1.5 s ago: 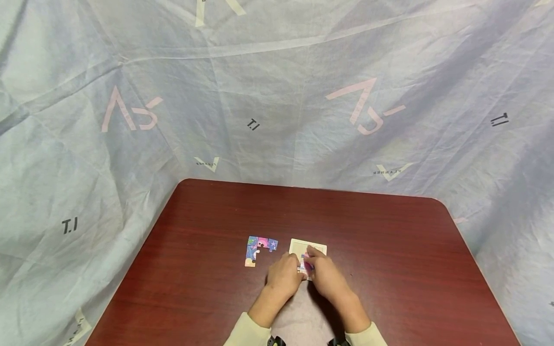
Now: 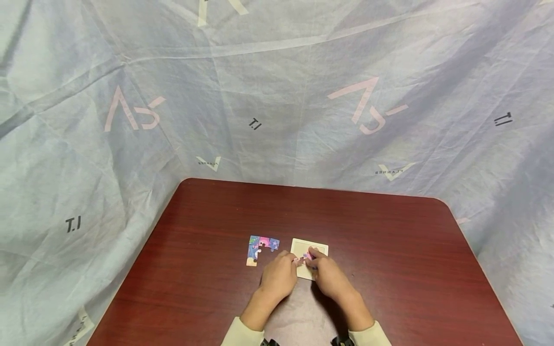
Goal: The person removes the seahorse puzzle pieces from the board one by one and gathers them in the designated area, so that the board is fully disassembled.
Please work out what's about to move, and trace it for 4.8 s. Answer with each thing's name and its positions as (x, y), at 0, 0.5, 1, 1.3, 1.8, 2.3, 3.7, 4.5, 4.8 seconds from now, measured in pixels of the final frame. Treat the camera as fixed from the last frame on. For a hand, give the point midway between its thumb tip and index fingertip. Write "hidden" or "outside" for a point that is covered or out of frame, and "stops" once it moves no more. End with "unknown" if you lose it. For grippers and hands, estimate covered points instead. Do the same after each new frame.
light pink jigsaw edge piece: (299, 261) (296, 262) (291, 264) (284, 264) (275, 264) (268, 263) (262, 261) hidden hidden
left hand: (300, 264) (296, 262) (292, 259) (284, 260) (276, 259) (269, 259) (261, 256) (274, 255) (286, 260)

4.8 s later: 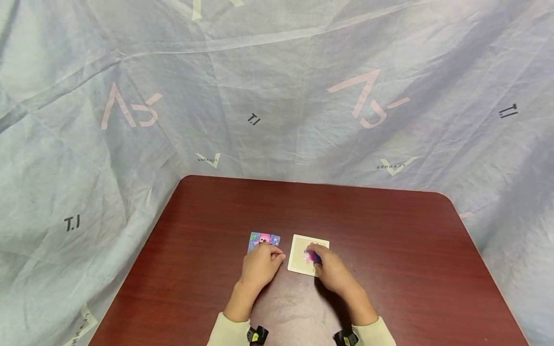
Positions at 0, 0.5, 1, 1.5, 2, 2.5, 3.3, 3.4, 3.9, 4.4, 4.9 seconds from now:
left hand: (286, 256) (304, 258) (313, 255) stops

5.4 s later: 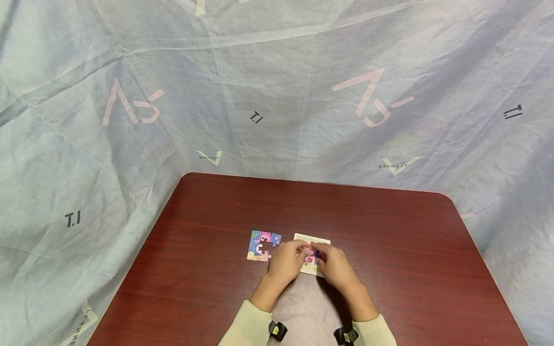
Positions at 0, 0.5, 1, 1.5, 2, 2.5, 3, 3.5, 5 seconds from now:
bright pink jigsaw center piece: (309, 255) (307, 254) (303, 254) (301, 254) (296, 253) (286, 249) (275, 245) (267, 243) (264, 248)
left hand: (312, 249) (310, 251) (307, 250) (305, 251) (300, 249) (290, 243) (278, 238) (269, 236) (264, 240)
right hand: (318, 252) (318, 253) (318, 253) (317, 253) (319, 260) (321, 257) (327, 259) (325, 258) (319, 258)

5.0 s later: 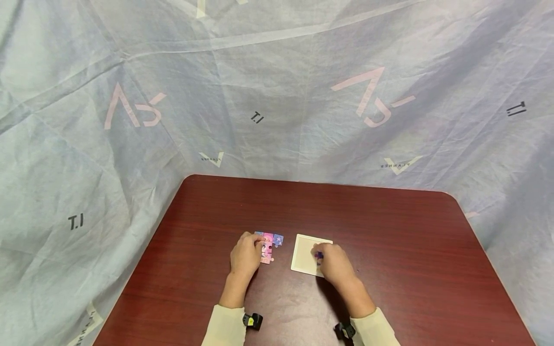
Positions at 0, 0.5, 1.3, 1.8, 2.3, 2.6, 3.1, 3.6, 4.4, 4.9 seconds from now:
left hand: (266, 241) (267, 242) (282, 245) (296, 254) (311, 266) (316, 270) (320, 271) stops

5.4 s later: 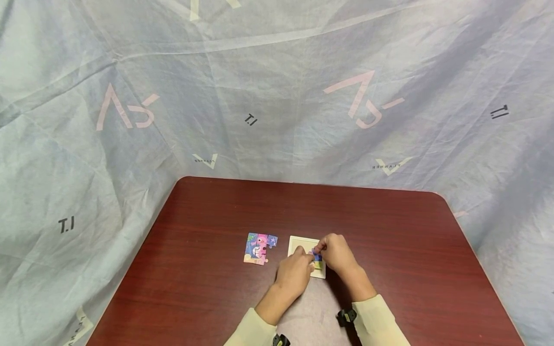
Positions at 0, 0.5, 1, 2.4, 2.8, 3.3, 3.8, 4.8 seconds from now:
yellow and blue jigsaw corner piece: (316, 264) (315, 261) (315, 262) (308, 262) (297, 263) (283, 260) (273, 259) (272, 260)
left hand: (316, 265) (315, 263) (316, 264) (306, 266) (296, 268) (282, 266) (272, 265) (271, 265)

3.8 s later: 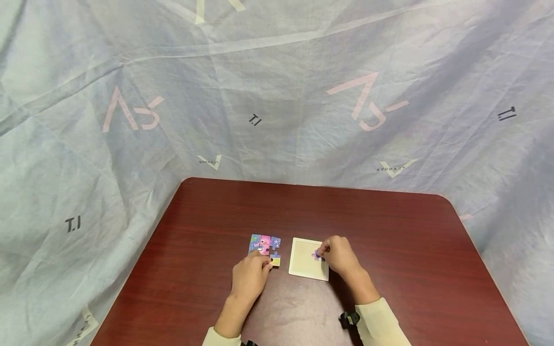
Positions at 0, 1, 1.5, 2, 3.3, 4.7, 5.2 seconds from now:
left hand: (274, 266) (274, 266) (273, 266) (273, 267) (308, 276) (321, 257) (319, 260)

